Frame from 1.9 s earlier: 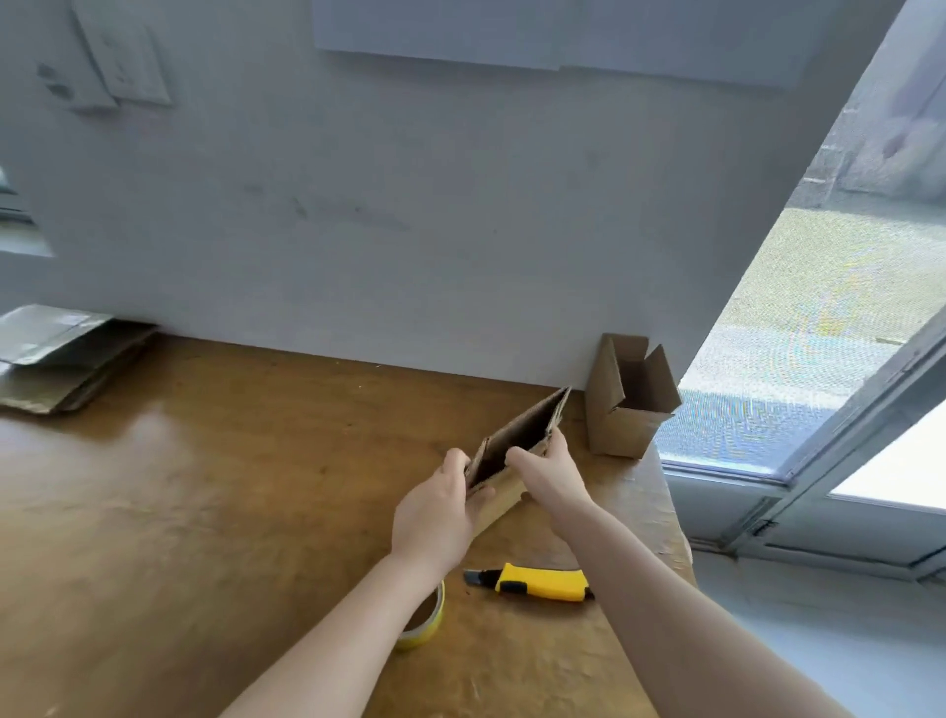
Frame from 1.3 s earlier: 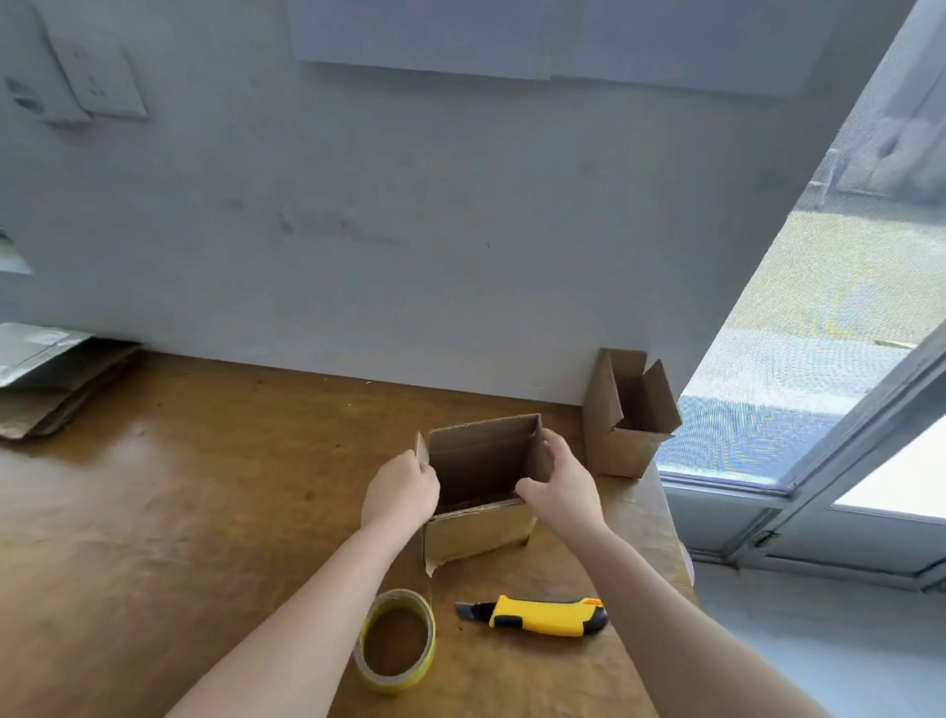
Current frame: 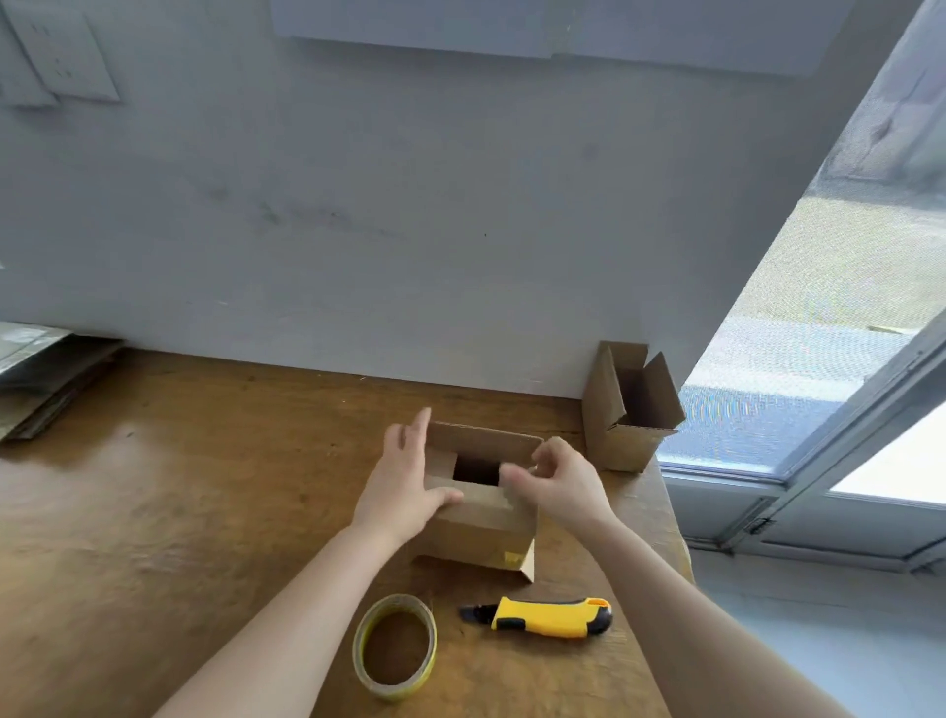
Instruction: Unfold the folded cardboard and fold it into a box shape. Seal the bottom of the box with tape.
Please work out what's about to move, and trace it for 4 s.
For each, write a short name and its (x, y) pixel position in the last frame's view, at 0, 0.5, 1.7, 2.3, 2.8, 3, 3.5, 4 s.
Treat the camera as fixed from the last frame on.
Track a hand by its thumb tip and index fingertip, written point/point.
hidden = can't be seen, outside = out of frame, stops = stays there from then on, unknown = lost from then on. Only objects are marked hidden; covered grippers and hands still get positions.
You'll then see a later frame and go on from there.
small cardboard box: (479, 500) (477, 513) (446, 517) (442, 547) stops
yellow tape roll: (395, 647) (395, 647) (434, 600) (454, 488) (446, 480) (451, 493) (444, 493) (471, 490)
left hand: (464, 488)/(427, 401) (460, 485)/(450, 463) (432, 610)/(430, 608) (449, 502)/(456, 498) (401, 504)/(421, 471) (402, 499)/(431, 476) (412, 475)/(425, 479) (393, 478)/(401, 483)
right hand: (502, 461)/(526, 460) (506, 484)/(504, 475) (462, 532)/(468, 486) (463, 534)/(473, 469) (445, 460)/(454, 483) (448, 467)/(458, 489) (436, 470)/(439, 489) (442, 463)/(470, 476)

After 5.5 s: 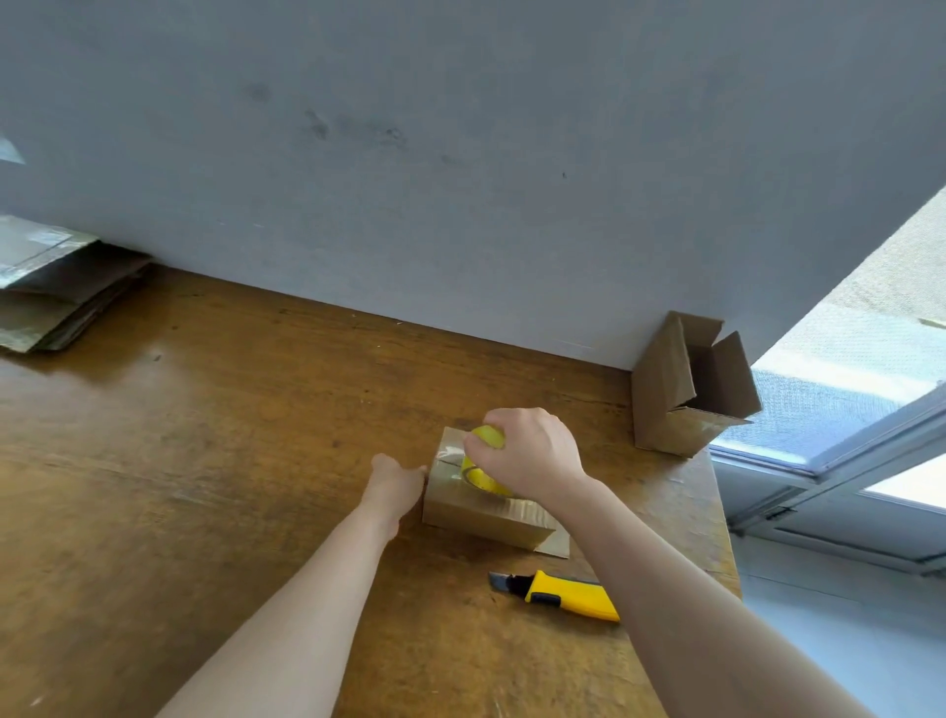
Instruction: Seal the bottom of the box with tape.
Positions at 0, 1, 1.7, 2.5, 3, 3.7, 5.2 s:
small cardboard box: (482, 500) (511, 503) (518, 488) (520, 481) (520, 478) (466, 446) (434, 430)
yellow tape roll: (488, 460) (503, 457) (596, 504) (590, 523) (588, 525) (486, 520) (450, 530)
left hand: (425, 466)/(396, 464) (450, 429)/(467, 434) (449, 430)/(454, 424) (482, 443)/(459, 434) (566, 517)/(550, 455) (458, 438)/(449, 400) (441, 479)/(418, 406)
right hand: (467, 426)/(492, 448) (486, 424)/(505, 456) (557, 452)/(579, 468) (554, 467)/(572, 480) (550, 466)/(570, 467) (481, 501)/(472, 508) (431, 526)/(434, 508)

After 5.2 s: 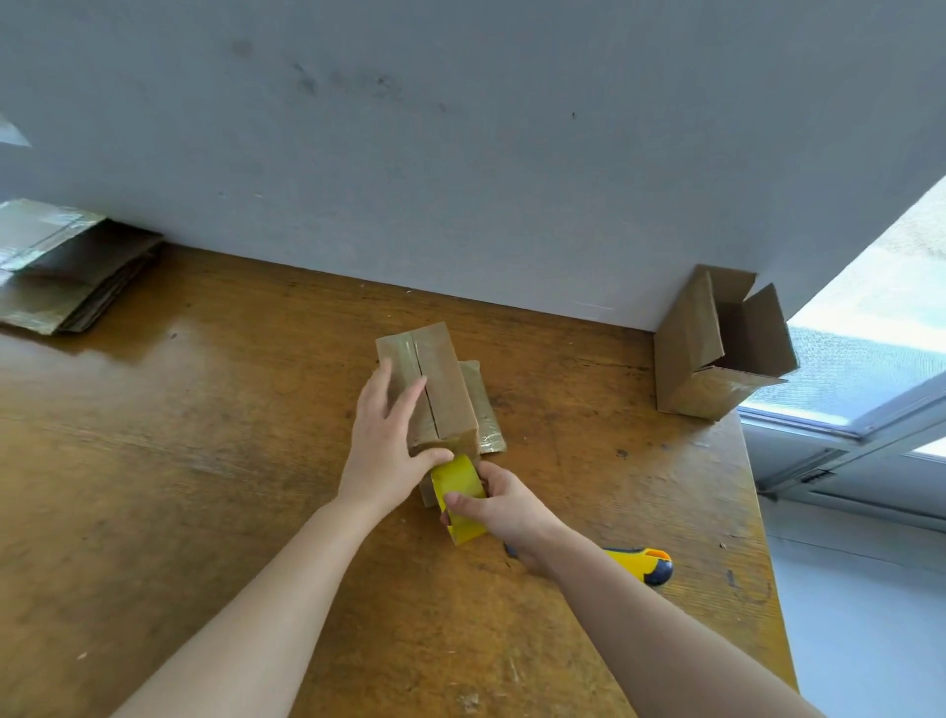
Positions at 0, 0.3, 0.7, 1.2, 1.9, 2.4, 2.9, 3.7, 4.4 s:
small cardboard box: (432, 397) (437, 397) (437, 397) (437, 397) (437, 397) (437, 397) (441, 385) (446, 405) (453, 393)
yellow tape roll: (461, 497) (460, 498) (466, 486) (454, 490) (445, 498) (434, 503) (435, 507) (394, 551) (419, 533)
yellow utility knife: (618, 564) (618, 564) (605, 565) (519, 482) (527, 460) (527, 520) (544, 530) stops
left hand: (450, 447)/(425, 374) (436, 458)/(429, 467) (454, 461)/(445, 449) (453, 462)/(441, 451) (454, 464)/(433, 450) (452, 471)/(435, 453) (454, 463)/(439, 452) (452, 535)/(444, 531) (440, 449)/(423, 376)
right hand: (441, 494)/(445, 476) (440, 498)/(442, 477) (524, 541)/(538, 513) (500, 492)/(500, 462) (481, 450)/(502, 453) (500, 513)/(527, 484) (447, 445)/(447, 396) (448, 441)/(443, 386) (469, 450)/(454, 388)

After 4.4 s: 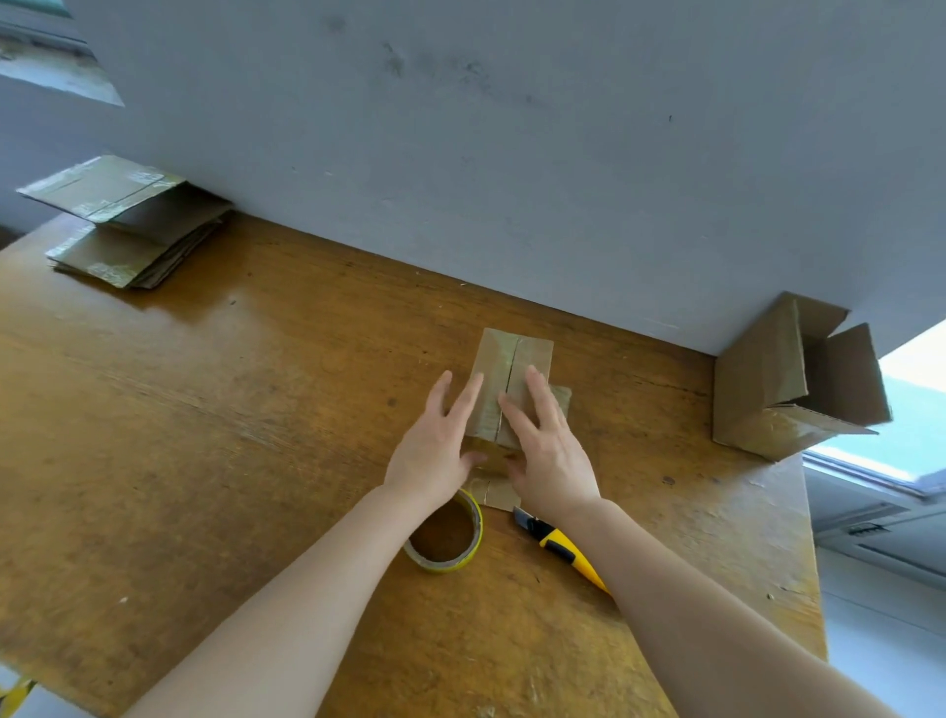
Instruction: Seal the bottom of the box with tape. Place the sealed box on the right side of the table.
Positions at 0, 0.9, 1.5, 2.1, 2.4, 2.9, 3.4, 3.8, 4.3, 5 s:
small cardboard box: (508, 400) (491, 388) (499, 373) (528, 371) (579, 375) (680, 363) (689, 356) stops
left hand: (482, 451)/(475, 375) (532, 439)/(462, 366) (437, 363)/(428, 363) (488, 365)/(457, 358) (551, 380)/(538, 377) (661, 355)/(651, 335) (627, 381)/(623, 356) (444, 403)/(435, 370) (5, 472)/(21, 436) outside
right hand: (511, 456)/(504, 391) (524, 463)/(528, 387) (568, 395)/(548, 397) (578, 414)/(611, 355) (634, 399)/(644, 374) (758, 369)/(755, 357) (750, 391)/(762, 377) (587, 405)/(605, 364) (213, 444)/(223, 381) outside

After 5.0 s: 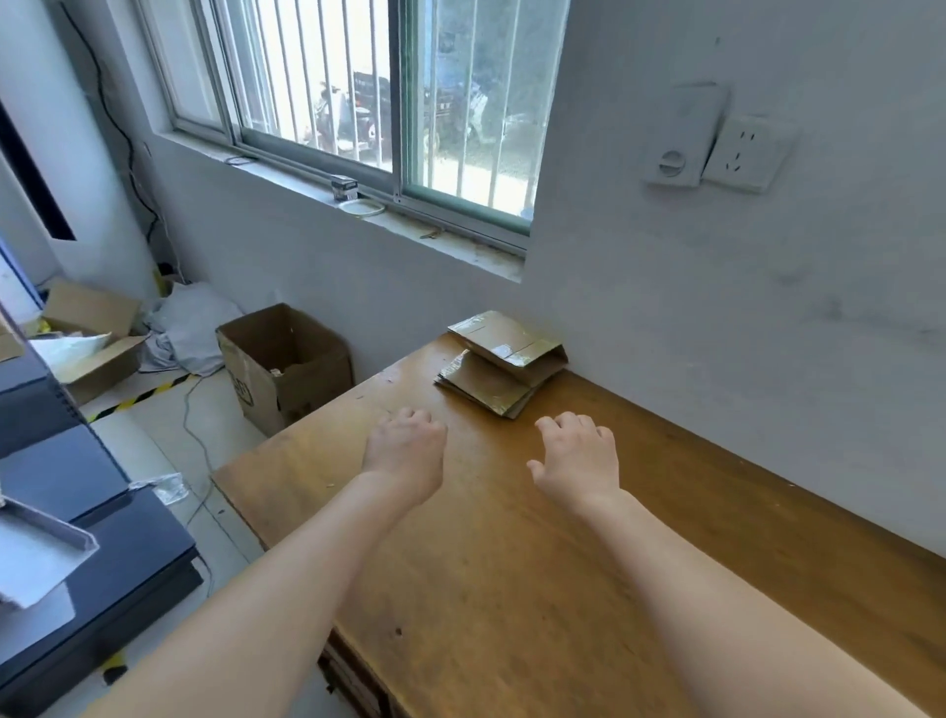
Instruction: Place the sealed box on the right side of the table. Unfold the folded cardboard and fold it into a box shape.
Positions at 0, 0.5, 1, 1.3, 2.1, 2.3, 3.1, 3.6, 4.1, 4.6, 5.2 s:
cardboard box with old tape: (506, 339) (506, 339) (506, 339) (502, 362) (521, 357) (537, 366) (725, 524) (879, 624) outside outside outside
left hand: (434, 443)/(437, 433) (458, 369)/(457, 365) (476, 340)/(471, 328) (470, 360)/(455, 356) (477, 353)/(468, 342) (487, 365)/(475, 352) (651, 519)/(628, 489) (808, 587)/(770, 545) outside outside outside
right hand: (524, 454)/(537, 426) (512, 381)/(527, 367) (510, 355)/(519, 365) (502, 384)/(518, 377) (550, 369)/(568, 380) (571, 382)/(594, 387) (812, 579)/(836, 587) outside outside outside outside

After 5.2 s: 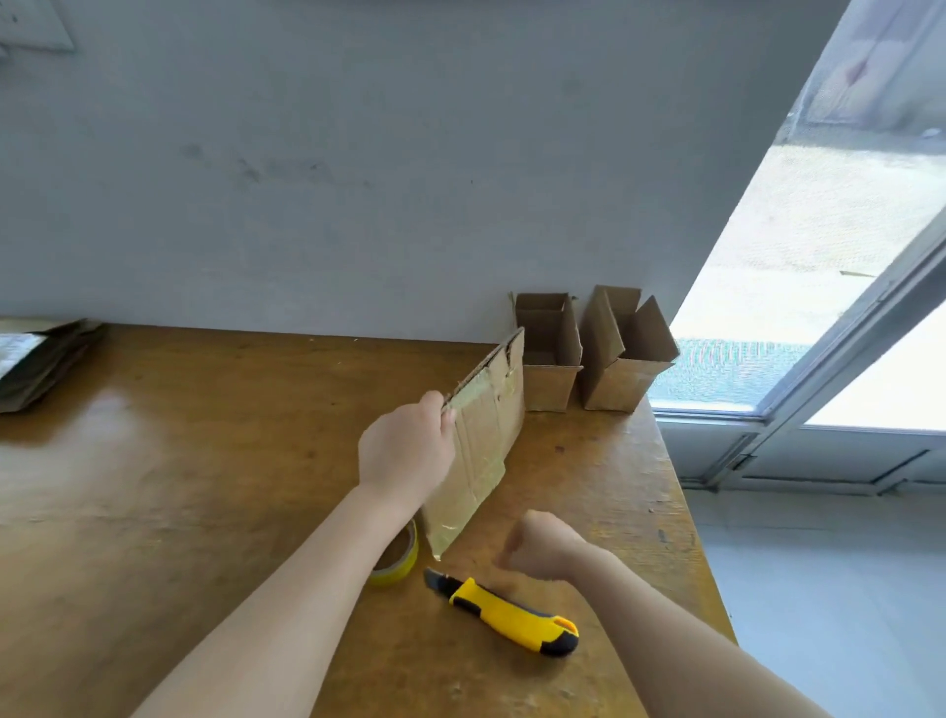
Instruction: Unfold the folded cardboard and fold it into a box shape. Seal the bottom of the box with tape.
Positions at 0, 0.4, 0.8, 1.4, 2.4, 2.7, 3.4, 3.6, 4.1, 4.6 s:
yellow tape roll: (392, 554) (392, 554) (392, 554) (392, 554) (392, 554) (392, 554) (389, 534) (421, 492) (465, 455) (481, 437)
cardboard box with old tape: (475, 441) (502, 453) (475, 461) (477, 460) (469, 484) (471, 483) (470, 487) (474, 481) (468, 498) (467, 486)
left hand: (446, 401)/(440, 408) (508, 455)/(467, 457) (407, 411)/(405, 418) (474, 432)/(458, 437) (427, 458)/(430, 439) (413, 454)/(426, 433) (369, 518)/(384, 509) (396, 485)/(394, 484) (435, 448)/(432, 451) (409, 464)/(421, 425)
right hand: (494, 556)/(514, 567) (507, 418)/(552, 394) (528, 439)/(525, 410) (466, 471)/(495, 439) (501, 456)/(501, 462) (483, 468)/(483, 452) (483, 462)/(482, 461) (489, 454)/(493, 458) (491, 415)/(498, 459) (469, 400)/(493, 428)

